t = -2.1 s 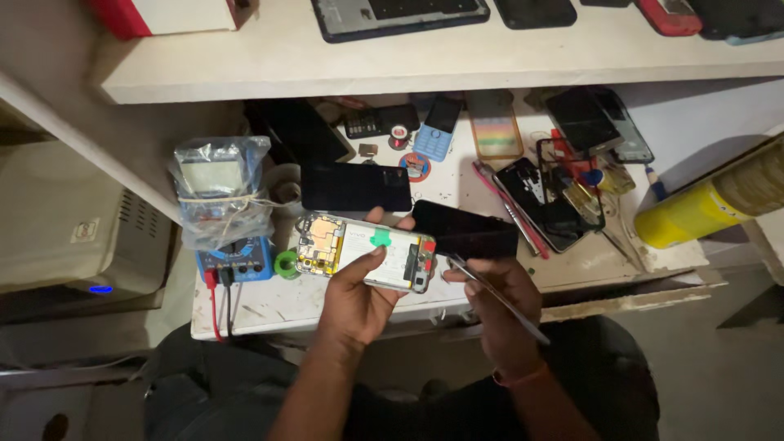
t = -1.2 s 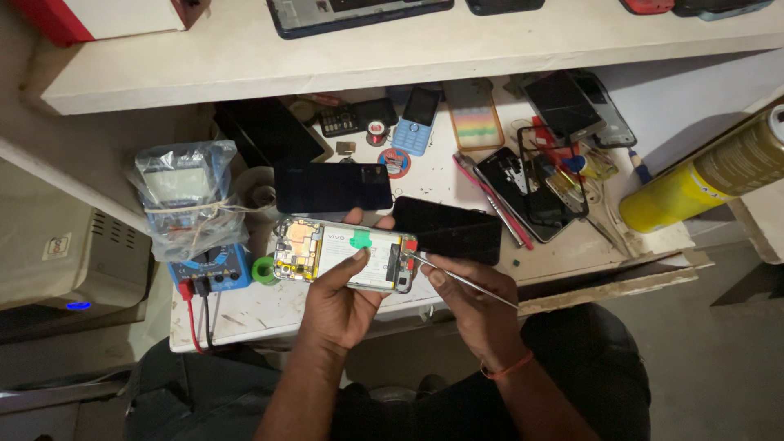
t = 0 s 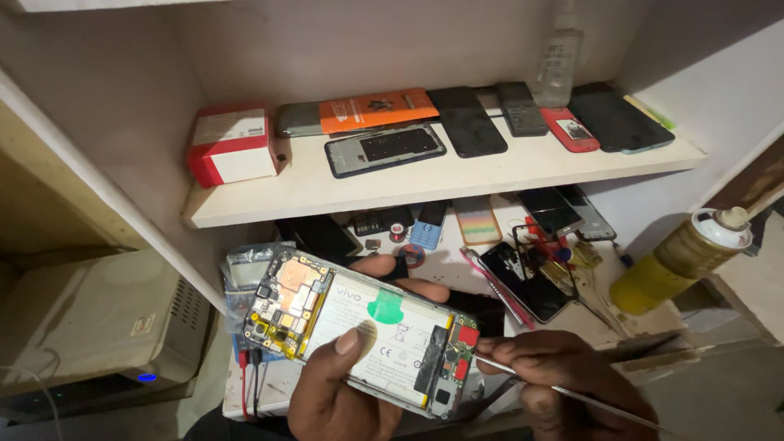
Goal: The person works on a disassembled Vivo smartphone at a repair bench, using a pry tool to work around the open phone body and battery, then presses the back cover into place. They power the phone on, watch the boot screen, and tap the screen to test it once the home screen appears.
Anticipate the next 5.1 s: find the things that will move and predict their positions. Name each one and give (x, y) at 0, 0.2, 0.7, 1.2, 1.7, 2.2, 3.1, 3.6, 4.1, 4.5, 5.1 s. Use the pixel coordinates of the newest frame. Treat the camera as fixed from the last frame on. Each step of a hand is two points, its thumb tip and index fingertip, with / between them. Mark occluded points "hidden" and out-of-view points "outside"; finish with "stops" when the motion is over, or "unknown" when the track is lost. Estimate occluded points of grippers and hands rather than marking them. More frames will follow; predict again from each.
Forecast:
thin metal pry tool: (571, 394) (563, 392) (565, 405) (568, 394) (561, 402) (551, 404) (559, 397) (563, 402) (581, 397) (581, 385) (572, 368)
left hand: (348, 330)/(385, 261) (350, 324)/(382, 258) (359, 336)/(387, 266) (368, 330)/(393, 264) (359, 331)/(388, 266) (359, 332)/(387, 267) (369, 333)/(394, 268) (366, 335)/(392, 269) (366, 337)/(394, 274) (365, 341)/(398, 280) (369, 342)/(402, 281)
right hand: (536, 383)/(524, 365) (526, 377)/(514, 360) (525, 384)/(515, 369) (532, 378)/(525, 361) (523, 381)/(513, 365) (513, 382)/(507, 367) (516, 375)/(507, 360) (514, 382)/(508, 362) (516, 379)/(503, 364) (522, 387)/(505, 368) (527, 381)/(504, 372)

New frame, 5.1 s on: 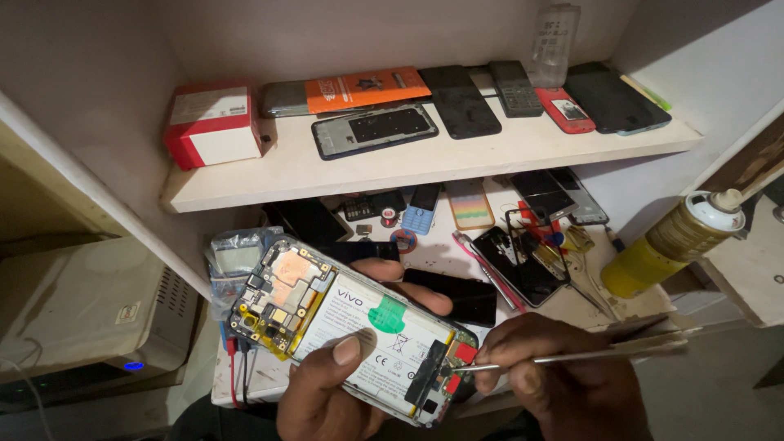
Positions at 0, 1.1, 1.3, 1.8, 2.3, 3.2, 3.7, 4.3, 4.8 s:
disassembled Vivo smartphone: (353, 333) (377, 335) (366, 332) (365, 327) (358, 324) (347, 324) (352, 321) stops
thin metal pry tool: (573, 356) (522, 326) (523, 322) (549, 343) (527, 363) (530, 421) hidden hidden (547, 416)
left hand: (352, 332)/(390, 267) (367, 336)/(413, 275) (361, 331)/(404, 272) (361, 329)/(403, 270) (361, 327)/(396, 265) (352, 322)/(383, 261) (366, 326)/(389, 262) (382, 331)/(398, 263) (377, 326)/(397, 263)
right hand: (525, 371)/(501, 363) (522, 336)/(501, 355) (532, 339)/(509, 353) (531, 358)/(520, 367) (485, 370)/(485, 382) (465, 372)/(453, 355) (459, 377)/(468, 353) (452, 382)/(463, 371) (505, 391)/(490, 344)

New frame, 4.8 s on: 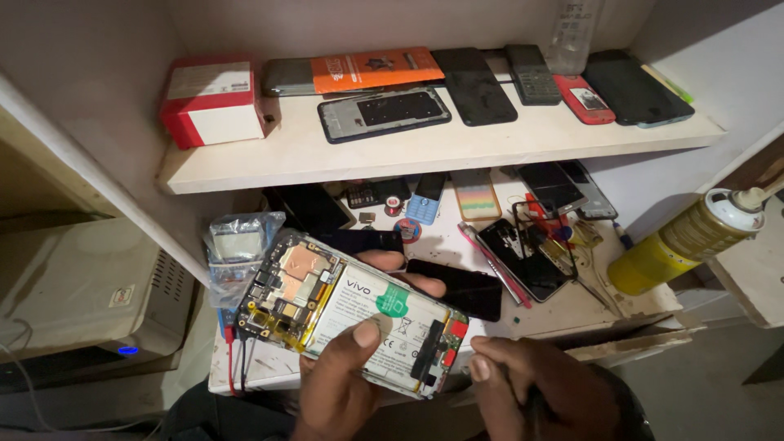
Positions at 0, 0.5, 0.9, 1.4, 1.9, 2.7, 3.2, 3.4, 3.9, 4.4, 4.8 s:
disassembled Vivo smartphone: (352, 315) (354, 315) (354, 316) (374, 311) (394, 321) (397, 300) (397, 299) (395, 300) (395, 301) (344, 288) (337, 294)
thin metal pry tool: (537, 410) (520, 372) (530, 360) (483, 318) (476, 343) (475, 342) (468, 326) (465, 328) (472, 330) (501, 287) (485, 277)
left hand: (371, 321)/(393, 257) (357, 318)/(388, 259) (345, 312)/(385, 255) (372, 303)/(403, 274) (407, 323)/(407, 311) (434, 356)/(401, 299) (434, 358)/(402, 299) (434, 356)/(402, 297) (432, 357)/(396, 297) (380, 343)/(343, 283) (353, 328)/(326, 275)
right hand: (496, 385)/(483, 339) (451, 358)/(478, 327) (472, 356)/(469, 325) (432, 341)/(443, 362) (438, 349)/(441, 369) (443, 353)/(435, 357) (443, 336)/(440, 355) (443, 337)/(439, 357) (453, 340)/(444, 350) (498, 311)/(494, 299) (484, 287)/(489, 270)

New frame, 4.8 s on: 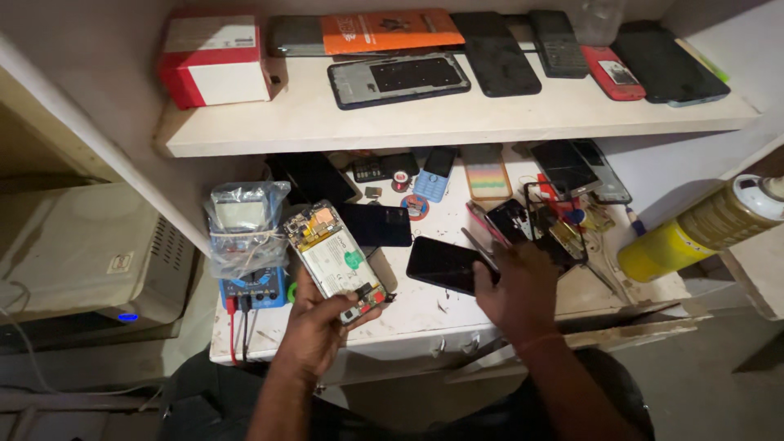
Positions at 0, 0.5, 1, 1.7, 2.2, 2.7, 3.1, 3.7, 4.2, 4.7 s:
disassembled Vivo smartphone: (336, 265) (339, 257) (367, 264) (382, 272) (386, 272) (386, 276) (386, 276) (385, 274) (385, 277) (394, 275)
small black phone bottom cover piece: (388, 296) (415, 276) (438, 258) (443, 294) (418, 313) (411, 319) (410, 319) (416, 309) (414, 313) (424, 312)
left hand: (350, 299)/(325, 246) (323, 277)/(330, 239) (369, 286)/(364, 252) (387, 298)/(377, 256) (398, 323)/(387, 260) (389, 328)/(392, 262) (389, 334)/(385, 259) (405, 324)/(389, 266) (404, 327)/(389, 267) (404, 317)/(401, 273)
right hand: (482, 265)/(488, 249) (393, 303)/(396, 300) (448, 265)/(445, 266) (443, 298)/(447, 277) (436, 310)/(430, 307) (419, 309)/(416, 301) (417, 305)/(415, 299) (437, 294)/(440, 275) (421, 307)/(419, 298) (426, 314)/(436, 288)

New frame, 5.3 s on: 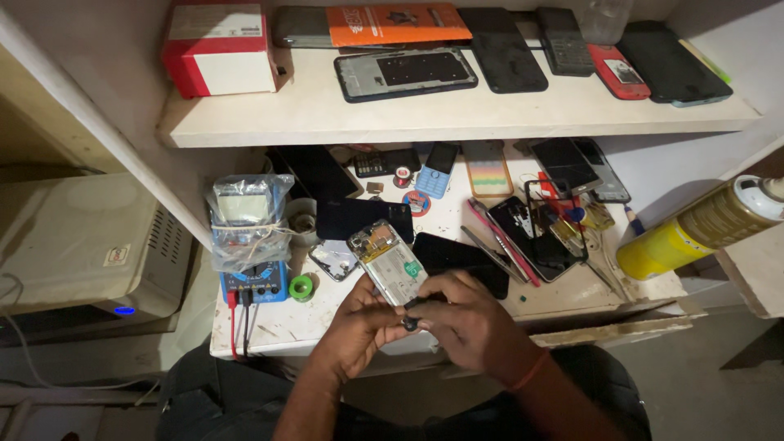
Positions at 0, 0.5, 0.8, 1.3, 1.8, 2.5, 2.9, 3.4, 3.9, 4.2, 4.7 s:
right hand: (426, 327)/(413, 311) (427, 326)/(429, 320) (438, 321)/(449, 276) (413, 332)/(437, 282) (412, 326)/(446, 293) (440, 303)/(438, 290) (441, 301)/(433, 288) (434, 303)/(432, 292) (430, 302)/(428, 286) stops

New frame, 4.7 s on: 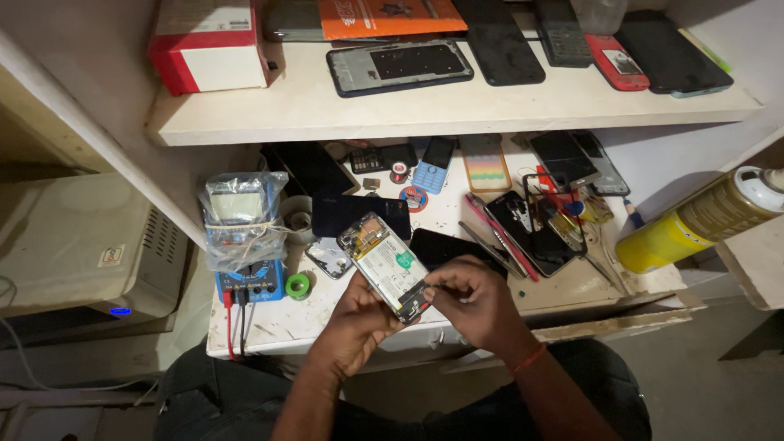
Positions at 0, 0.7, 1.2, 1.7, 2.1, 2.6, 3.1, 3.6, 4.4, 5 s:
left hand: (393, 318)/(392, 261) (401, 310)/(392, 263) (402, 312)/(398, 269) (403, 312)/(397, 270) (404, 310)/(396, 269) (401, 307)/(390, 261) (415, 311)/(398, 264) (411, 311)/(392, 259) (416, 311)/(388, 254) (414, 302)/(394, 262)

